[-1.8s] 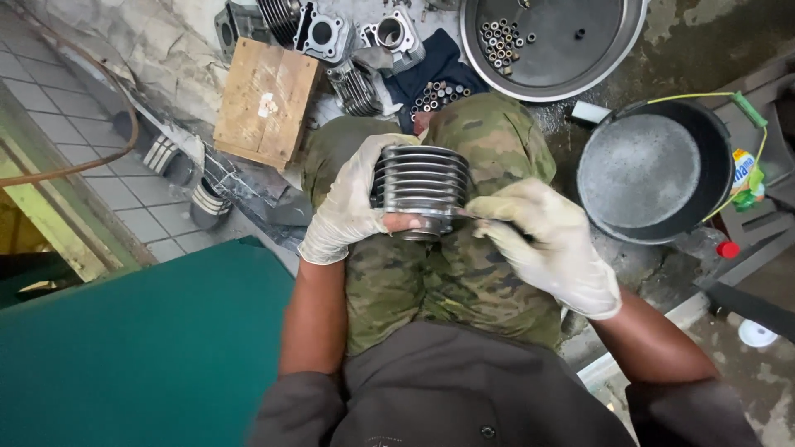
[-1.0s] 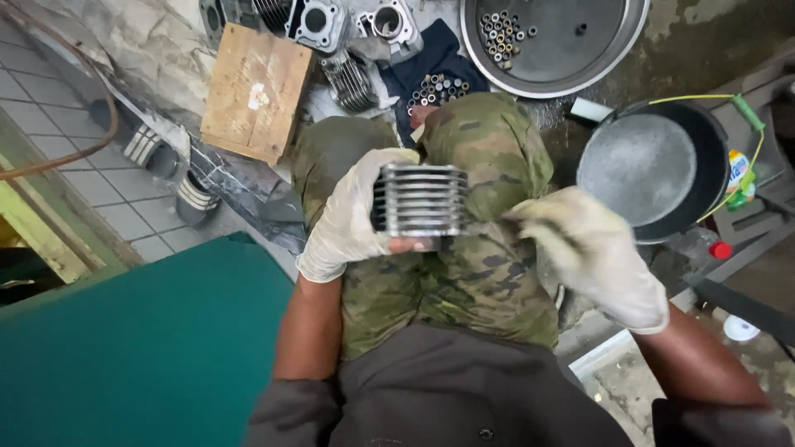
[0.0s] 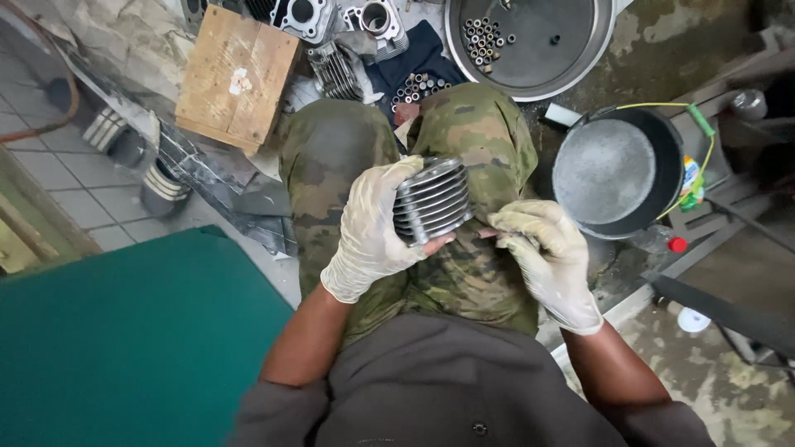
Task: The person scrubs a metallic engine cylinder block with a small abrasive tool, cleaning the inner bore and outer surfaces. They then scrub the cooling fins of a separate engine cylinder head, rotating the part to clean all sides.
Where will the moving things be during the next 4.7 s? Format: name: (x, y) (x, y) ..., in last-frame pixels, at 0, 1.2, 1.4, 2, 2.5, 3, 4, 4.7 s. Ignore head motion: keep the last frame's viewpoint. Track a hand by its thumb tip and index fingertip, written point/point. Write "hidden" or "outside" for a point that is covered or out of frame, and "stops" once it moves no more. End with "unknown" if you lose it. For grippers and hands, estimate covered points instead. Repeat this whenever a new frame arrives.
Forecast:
finned metal engine cylinder block: (431, 202) (423, 204) (424, 206) (326, 199) (285, 234) (278, 217) (286, 250) (270, 244)
small thin abrasive tool: (494, 232) (463, 222) (448, 236) (404, 223) (339, 240) (285, 198) (307, 226) (301, 205)
left hand: (453, 245)/(417, 166) (452, 242)/(415, 169) (446, 246)/(412, 176) (245, 219)/(281, 177) (232, 219)/(236, 198) (230, 176)/(248, 175) (194, 252)/(234, 235) (200, 223)/(227, 198)
right hand: (494, 237)/(497, 222) (470, 228)/(461, 224) (465, 231)/(453, 223) (414, 232)/(414, 222) (367, 242)/(349, 225) (309, 206)/(297, 197) (320, 229)/(310, 200) (320, 224)/(316, 213)

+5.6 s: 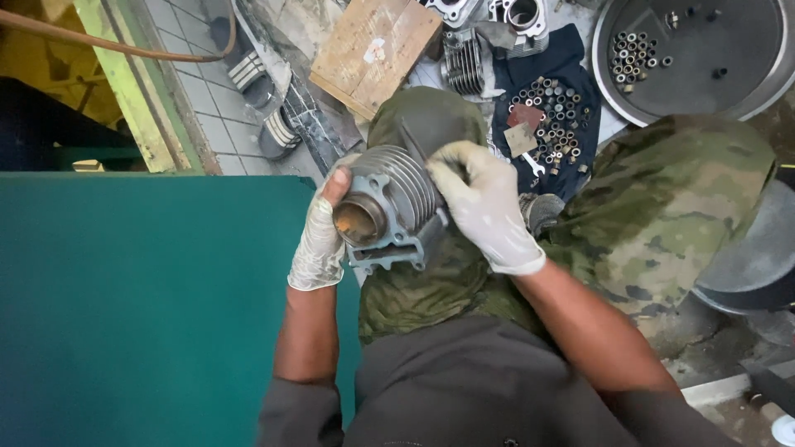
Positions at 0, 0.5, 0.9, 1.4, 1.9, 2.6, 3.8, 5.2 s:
small thin abrasive tool: (416, 149) (432, 164) (447, 176) (450, 161) (462, 186) (469, 188) (453, 197) (453, 146)
left hand: (351, 167)/(370, 154) (360, 168)/(373, 155) (363, 165)/(373, 150) (366, 165)/(378, 151) (365, 167)/(380, 154) (372, 162)/(384, 154) stops
right hand: (434, 176)/(429, 175) (436, 171)/(436, 169) (444, 183)/(446, 176) (448, 182)/(443, 178) (447, 191)/(445, 185) (457, 200)/(452, 195) (449, 205)/(454, 206) (441, 183)/(450, 185)

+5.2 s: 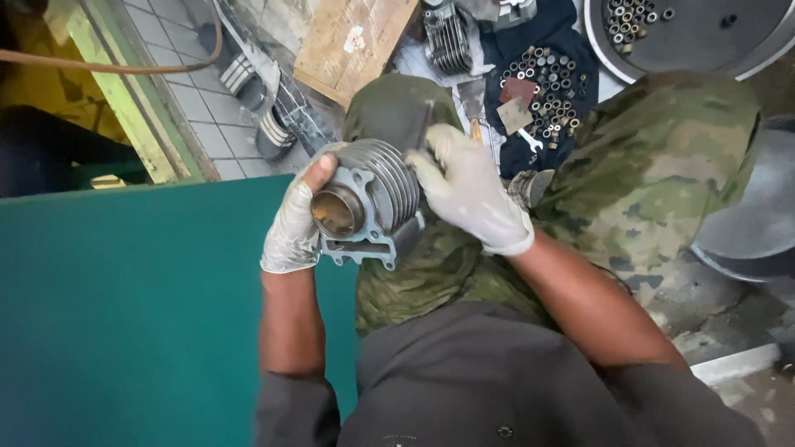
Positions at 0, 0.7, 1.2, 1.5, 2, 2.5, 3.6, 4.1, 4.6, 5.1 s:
small thin abrasive tool: (424, 130) (434, 158) (411, 143) (424, 135) (432, 180) (416, 140) (423, 156) (414, 132) (434, 182) (441, 157)
right hand: (415, 169)/(426, 171) (431, 180)/(433, 178) (415, 163)/(423, 166) (416, 171)/(425, 170) (421, 194)/(433, 197) (413, 164)/(423, 163) (420, 181)/(428, 180) (412, 160)/(424, 163) (420, 192)/(428, 191) (435, 184)/(435, 182)

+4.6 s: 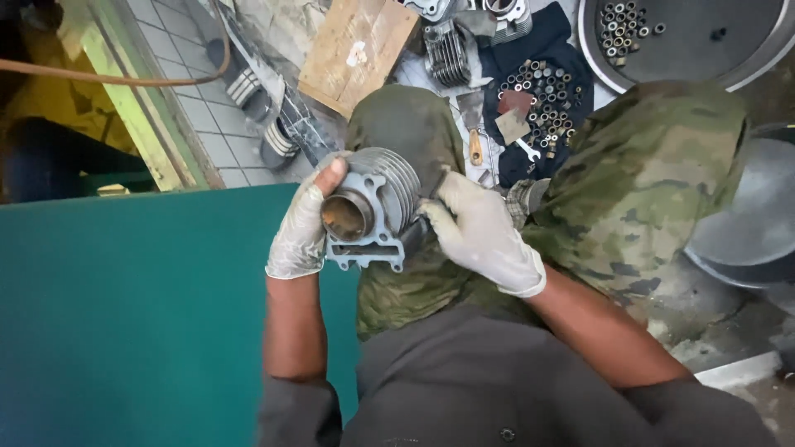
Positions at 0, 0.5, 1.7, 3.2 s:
small thin abrasive tool: (435, 189) (442, 165) (432, 196) (425, 171)
right hand: (422, 199)/(429, 198) (436, 191)/(436, 189) (427, 202)/(429, 196) (420, 193)/(426, 194)

